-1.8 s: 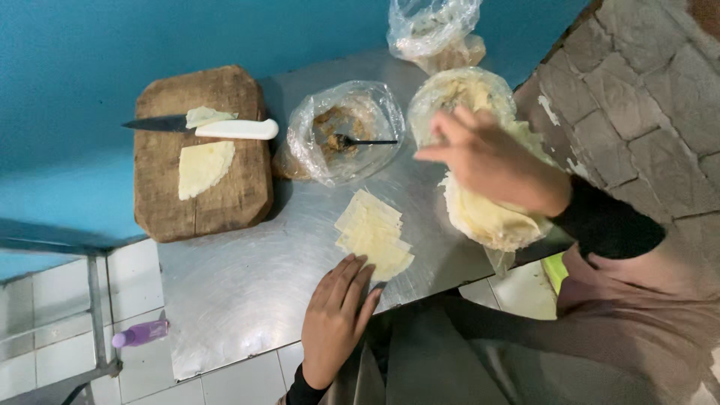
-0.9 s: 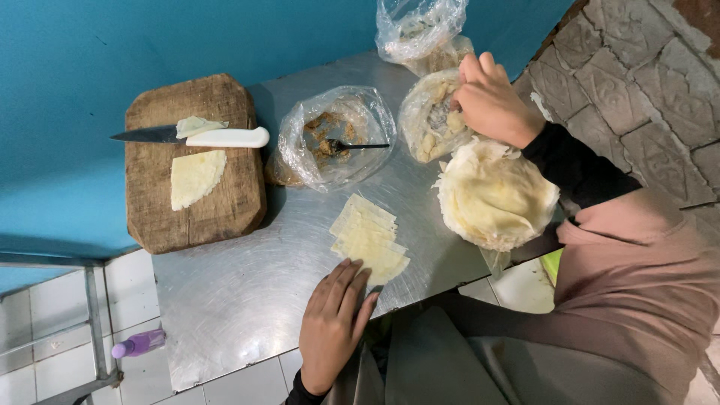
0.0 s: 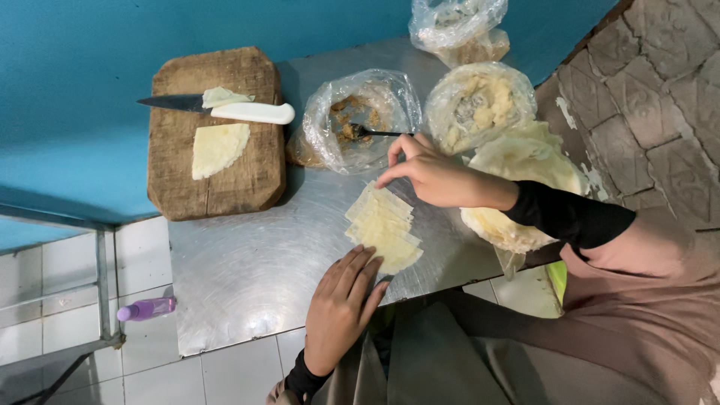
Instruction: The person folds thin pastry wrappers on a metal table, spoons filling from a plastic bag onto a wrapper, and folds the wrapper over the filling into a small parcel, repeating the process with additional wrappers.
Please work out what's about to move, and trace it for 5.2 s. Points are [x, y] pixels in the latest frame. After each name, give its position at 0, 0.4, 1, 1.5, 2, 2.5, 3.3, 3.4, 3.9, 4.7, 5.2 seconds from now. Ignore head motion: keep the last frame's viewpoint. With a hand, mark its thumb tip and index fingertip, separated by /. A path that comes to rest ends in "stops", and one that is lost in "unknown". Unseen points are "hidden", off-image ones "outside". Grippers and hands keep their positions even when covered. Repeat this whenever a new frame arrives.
small black spoon: [380, 133] [380, 133] [380, 133] [380, 133] [380, 133] [380, 133] [375, 126] [377, 123] [414, 223] [413, 258] [420, 256]
left hand: [384, 284]/[375, 260] [385, 284]/[375, 261] [386, 284]/[376, 260] [385, 285]/[376, 259] [385, 284]/[376, 258] [365, 274]/[357, 253] [365, 273]/[363, 261] [365, 271]/[363, 258] [366, 268]/[365, 259] [371, 266]/[363, 258] [373, 264]/[363, 260]
right hand: [422, 181]/[382, 192] [419, 189]/[374, 191] [411, 182]/[386, 172] [417, 181]/[398, 185] [415, 186]/[380, 186] [400, 134]/[409, 120] [396, 127]/[392, 127] [400, 124]/[396, 125] [450, 226]/[438, 216] [451, 276]/[436, 261] [458, 261]/[450, 255]

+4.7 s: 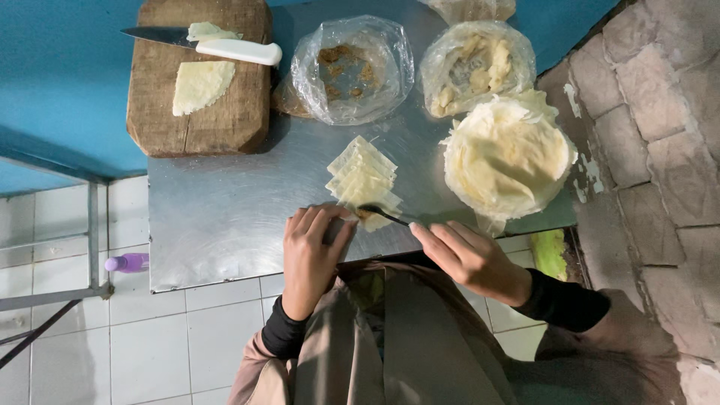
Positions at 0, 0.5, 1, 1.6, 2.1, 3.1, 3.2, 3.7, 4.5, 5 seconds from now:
small black spoon: [391, 217] [399, 214] [402, 210] [384, 56] [361, 67] [409, 163] [408, 185] [399, 209] [394, 124] [368, 96]
right hand: [430, 242]/[416, 224] [438, 226]/[430, 218] [437, 218]/[432, 205] [403, 56]/[401, 46] [385, 60]/[376, 54] [453, 162]/[442, 148] [449, 186]/[438, 173] [438, 226]/[429, 208] [427, 156]/[423, 138] [394, 116]/[383, 86]

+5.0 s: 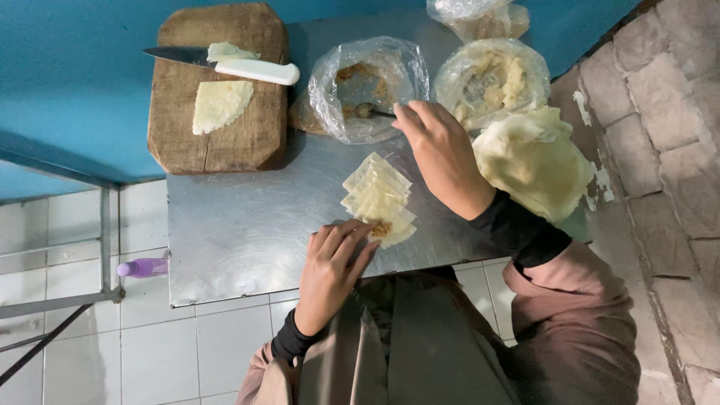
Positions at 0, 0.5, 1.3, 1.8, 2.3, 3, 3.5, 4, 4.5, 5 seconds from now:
left hand: [374, 246]/[370, 224] [374, 251]/[367, 221] [376, 254]/[371, 233] [374, 256]/[372, 234] [375, 255]/[374, 231] [376, 259]/[374, 234] [374, 242]/[373, 226] [366, 239]/[368, 227] [368, 235]/[367, 226] [369, 228]/[360, 219]
right hand: [408, 132]/[398, 103] [419, 230]/[425, 212] [399, 235]/[402, 225] [393, 240]/[393, 228] [387, 236]/[392, 222] [410, 258]/[395, 242] [400, 236]/[395, 224] [405, 240]/[394, 224] [398, 232]/[389, 224] [392, 226]/[390, 216]

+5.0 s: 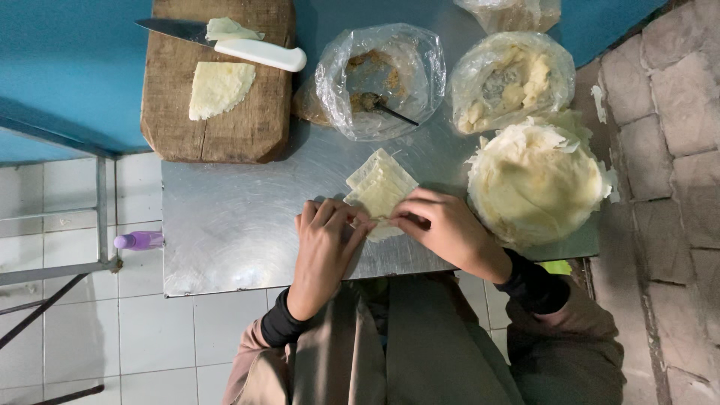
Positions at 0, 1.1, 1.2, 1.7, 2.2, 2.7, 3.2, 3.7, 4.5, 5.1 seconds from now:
thin pastry wrapper: [380, 217] [383, 213] [382, 210] [376, 207] [380, 206] [382, 197] [388, 188] [388, 184] [382, 189] [402, 201]
left hand: [370, 226]/[362, 215] [370, 221]/[364, 212] [369, 219]/[362, 211] [363, 214]/[362, 205] [368, 218]/[371, 203] [369, 202]/[370, 195] [385, 193]/[379, 181] [384, 197]/[380, 183] [374, 209]/[372, 176] [327, 221]/[320, 195]
right hand: [395, 225]/[393, 214] [395, 216]/[404, 208] [397, 214]/[397, 201] [388, 217]/[386, 206] [391, 210]/[386, 202] [393, 209]/[390, 197] [396, 200]/[390, 187] [397, 200]/[390, 187] [390, 195]/[386, 179] [404, 212]/[399, 200]

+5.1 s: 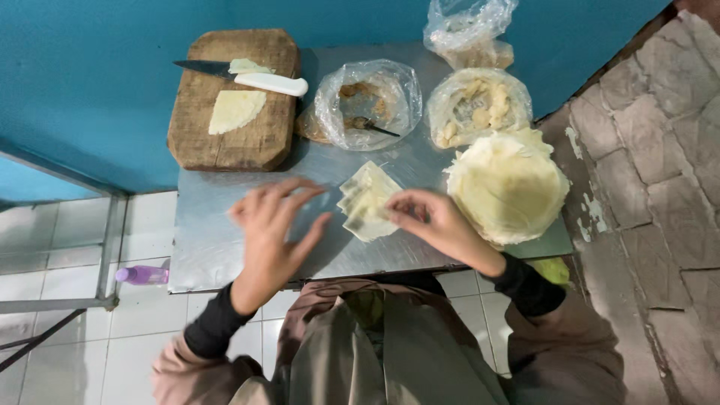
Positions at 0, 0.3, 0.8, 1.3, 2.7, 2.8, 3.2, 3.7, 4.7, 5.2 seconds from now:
small black spoon: [377, 128] [377, 128] [377, 128] [377, 128] [377, 128] [377, 128] [375, 125] [354, 112] [372, 91] [373, 88]
thin pastry wrapper: [391, 211] [406, 307] hidden hidden hidden hidden hidden hidden hidden hidden
left hand: [322, 222]/[316, 195] [173, 274]/[172, 276] [199, 235]/[200, 236] [203, 234]/[207, 234] [350, 234]/[346, 225] [348, 233]/[346, 223] [348, 238]/[350, 225] [357, 244]/[360, 228] stops
right hand: [393, 221]/[389, 212] [419, 309]/[405, 297] [442, 249]/[434, 233] [417, 217]/[419, 199] [404, 128]/[409, 109] [385, 127]/[391, 109] [390, 132]/[389, 124] [364, 116]/[353, 113] [397, 119]/[381, 96] [397, 110]/[381, 88]

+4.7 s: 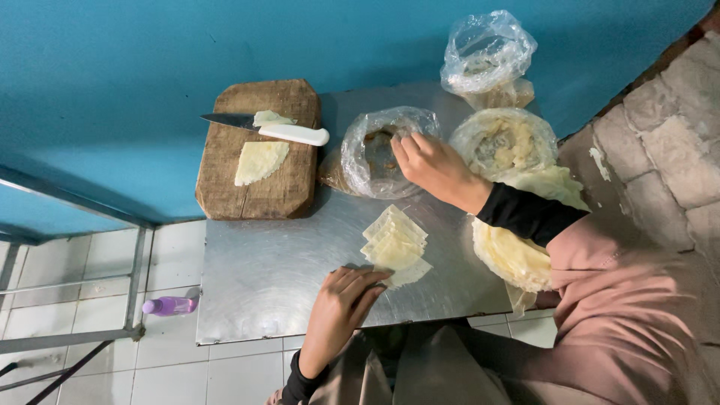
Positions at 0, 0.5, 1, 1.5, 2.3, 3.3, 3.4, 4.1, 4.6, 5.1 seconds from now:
small black spoon: [393, 136] [393, 132] [393, 167] [395, 164] [418, 255] [427, 263] [433, 262] [412, 140] [389, 171] [395, 181]
left hand: [382, 291]/[386, 275] [384, 292]/[387, 276] [382, 292]/[385, 274] [373, 282]/[373, 270] [382, 276]/[373, 270] [375, 278]/[369, 266] [374, 278]/[370, 266] [374, 278]/[369, 268] [377, 281]/[373, 272] [378, 284]/[374, 275]
right hand: [417, 157]/[401, 136] [417, 147]/[400, 127] [404, 167]/[394, 163] [416, 159]/[408, 162] [442, 250]/[431, 243] [448, 259]/[440, 250] [454, 257]/[446, 249] [429, 140]/[418, 133] [403, 168]/[391, 165] [403, 176]/[393, 178]

